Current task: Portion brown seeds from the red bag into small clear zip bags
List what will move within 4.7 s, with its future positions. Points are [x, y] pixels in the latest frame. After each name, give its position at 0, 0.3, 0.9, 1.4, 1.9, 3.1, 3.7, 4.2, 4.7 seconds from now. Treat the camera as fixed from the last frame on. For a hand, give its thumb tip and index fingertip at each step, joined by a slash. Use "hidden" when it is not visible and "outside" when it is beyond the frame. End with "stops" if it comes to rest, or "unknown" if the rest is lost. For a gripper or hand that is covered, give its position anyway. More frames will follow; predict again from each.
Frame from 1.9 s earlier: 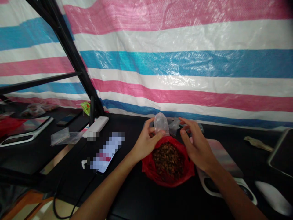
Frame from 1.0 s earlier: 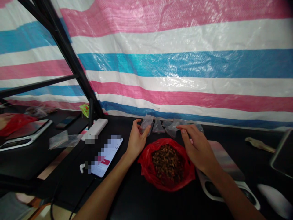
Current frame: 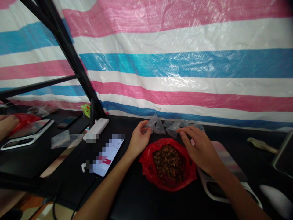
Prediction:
red plastic bag of brown seeds: [168, 164] [168, 164] [167, 158] [168, 166] [168, 163] stops
small clear zip bag: [173, 130] [173, 130] [173, 130] [173, 130] [173, 130] [163, 134] [162, 131] stops
left hand: [152, 129]/[150, 122] [146, 135]/[144, 139] [147, 148]/[140, 143] [158, 171]/[167, 167] [148, 174]/[158, 147] [171, 149]/[165, 124] [159, 128]/[167, 129] [163, 130]/[170, 131] [163, 129]/[167, 128]
right hand: [181, 133]/[176, 133] [182, 152]/[178, 142] [182, 141]/[178, 141] [179, 154]/[177, 157] [191, 163]/[170, 152] [180, 134]/[166, 135] [170, 139]/[174, 132] [173, 140]/[175, 137] [175, 140]/[174, 139]

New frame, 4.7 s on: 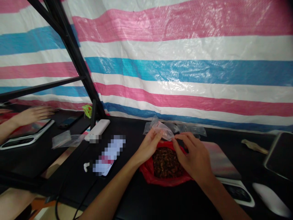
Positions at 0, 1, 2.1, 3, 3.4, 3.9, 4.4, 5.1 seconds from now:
red plastic bag of brown seeds: [166, 164] [166, 164] [166, 164] [163, 159] stops
small clear zip bag: [164, 131] [146, 136] [155, 141] [152, 138] [152, 138] [156, 137] [163, 146] [162, 147]
small clear plastic scoop cup: hidden [196, 133] [170, 154] [170, 148] [169, 145] [172, 140] [167, 144] [166, 146]
left hand: [165, 130]/[167, 129] [151, 129]/[151, 127] [156, 147]/[157, 142] [159, 144]/[156, 139] [160, 143]/[157, 137] [157, 139]/[160, 126] [165, 152]/[169, 140] [171, 151]/[168, 139]
right hand: [175, 141]/[174, 139] [193, 135]/[199, 128] [174, 157]/[163, 147] [173, 150]/[167, 139] [172, 150]/[167, 137] [177, 142]/[174, 132] [169, 148]/[164, 139] [169, 148]/[163, 141]

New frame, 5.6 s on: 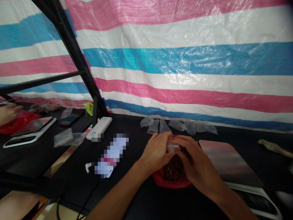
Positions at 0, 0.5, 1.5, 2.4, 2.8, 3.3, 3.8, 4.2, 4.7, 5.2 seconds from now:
red plastic bag of brown seeds: [172, 169] [172, 169] [172, 169] [172, 169] [172, 169] [179, 167] [180, 170] stops
small clear zip bag: [170, 145] [169, 148] [168, 146] [167, 141] [157, 137] [159, 139] [160, 137] [166, 145] stops
small clear plastic scoop cup: [174, 147] [175, 149] [174, 146] [183, 140] [182, 157] [175, 152] [177, 144] stops
left hand: [176, 151]/[174, 138] [177, 153]/[174, 141] [175, 151]/[172, 142] [176, 145]/[170, 135] [167, 138]/[160, 139] [169, 144]/[165, 143] [164, 137]/[164, 134] [174, 150]/[172, 140] [179, 151]/[173, 144] [177, 151]/[174, 140]
right hand: [178, 150]/[172, 140] [178, 152]/[170, 139] [176, 149]/[169, 140] [185, 145]/[180, 135] [186, 158]/[177, 153] [177, 156]/[173, 150] [183, 147]/[178, 139] [181, 150]/[174, 144] [184, 151]/[176, 143] [181, 151]/[175, 143]

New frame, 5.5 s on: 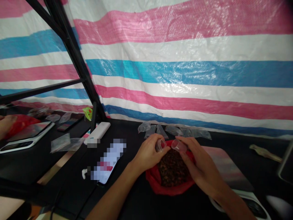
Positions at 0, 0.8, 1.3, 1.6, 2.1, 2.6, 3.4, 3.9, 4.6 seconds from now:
small clear zip bag: [160, 145] [156, 141] [174, 149] [199, 144] [175, 153] [153, 138] [153, 139] [163, 148] [159, 144]
small clear plastic scoop cup: [179, 145] [171, 158] [172, 160] [173, 162] [174, 157] [175, 153] [172, 154] [169, 148] [175, 146]
left hand: [169, 148]/[165, 142] [165, 143]/[160, 137] [178, 159]/[178, 147] [175, 154]/[172, 140] [179, 154]/[175, 139] [164, 144]/[157, 133] [161, 140]/[159, 137] [167, 153]/[169, 139] [165, 146]/[165, 140]
right hand: [181, 151]/[175, 138] [172, 161]/[170, 141] [176, 151]/[180, 138] [202, 142]/[203, 132] [180, 152]/[178, 141] [180, 157]/[169, 151] [172, 157]/[165, 146] [172, 154]/[164, 142] [183, 153]/[169, 142]

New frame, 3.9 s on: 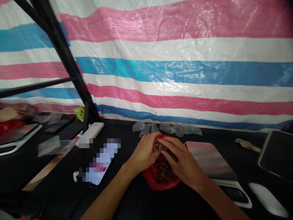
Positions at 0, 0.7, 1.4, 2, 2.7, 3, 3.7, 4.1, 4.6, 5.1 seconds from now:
small clear zip bag: [157, 145] [153, 142] [149, 141] [145, 135] [154, 146] [154, 144] [148, 144] [145, 152] [151, 141] [156, 147]
small clear plastic scoop cup: [162, 145] [167, 143] [162, 151] [161, 147] [159, 146] [165, 142] [165, 151] [165, 151] [170, 138] [162, 144]
left hand: [160, 150]/[162, 136] [158, 143]/[159, 138] [157, 146]/[156, 140] [152, 137]/[149, 124] [161, 152]/[162, 131] [162, 146]/[161, 129] [154, 145]/[157, 148] [158, 144]/[160, 148] [161, 142]/[158, 127] [167, 152]/[165, 132]
right hand: [165, 150]/[157, 139] [175, 149]/[162, 139] [168, 154]/[159, 144] [164, 149]/[162, 136] [165, 153]/[159, 143] [171, 146]/[167, 136] [170, 153]/[160, 148] [166, 153]/[161, 149] [172, 142]/[169, 132] [168, 151]/[160, 140]

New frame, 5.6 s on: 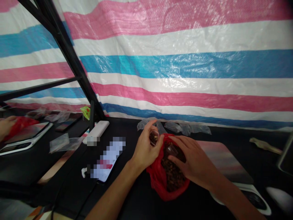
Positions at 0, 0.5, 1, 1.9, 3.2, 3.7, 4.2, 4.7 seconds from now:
small clear zip bag: [154, 138] [167, 145] [216, 155] [222, 162] [179, 156] [183, 157] [210, 150] [221, 156]
left hand: [162, 136]/[155, 120] [158, 137]/[165, 124] [148, 128]/[152, 132] [145, 127]/[147, 135] [141, 125]/[144, 132] [144, 126]/[146, 134] [144, 127]/[147, 134] [144, 127]/[147, 132]
right hand: [170, 155]/[168, 140] [167, 153]/[167, 133] [223, 161]/[213, 145] [233, 156]/[228, 143] [180, 164]/[169, 147] [184, 161]/[173, 146] [201, 151]/[196, 138] [236, 143]/[229, 135]

